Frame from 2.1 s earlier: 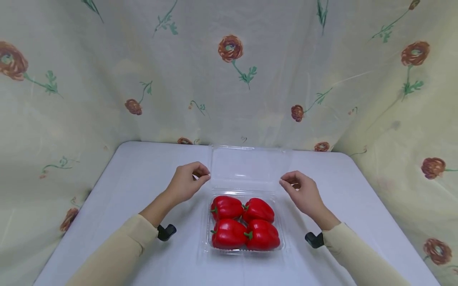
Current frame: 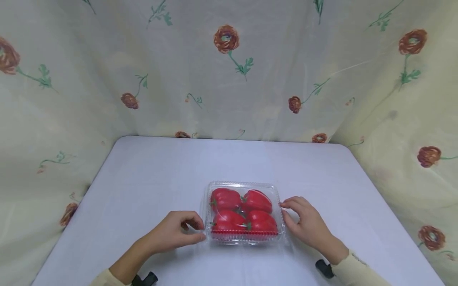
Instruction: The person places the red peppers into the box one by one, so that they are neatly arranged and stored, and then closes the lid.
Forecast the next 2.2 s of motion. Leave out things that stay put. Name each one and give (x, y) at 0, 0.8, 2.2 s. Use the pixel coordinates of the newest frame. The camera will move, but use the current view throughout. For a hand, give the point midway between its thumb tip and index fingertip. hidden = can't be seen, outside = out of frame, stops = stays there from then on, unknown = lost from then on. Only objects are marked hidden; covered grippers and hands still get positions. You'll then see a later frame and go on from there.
right hand: (283, 206) (288, 233) (285, 235)

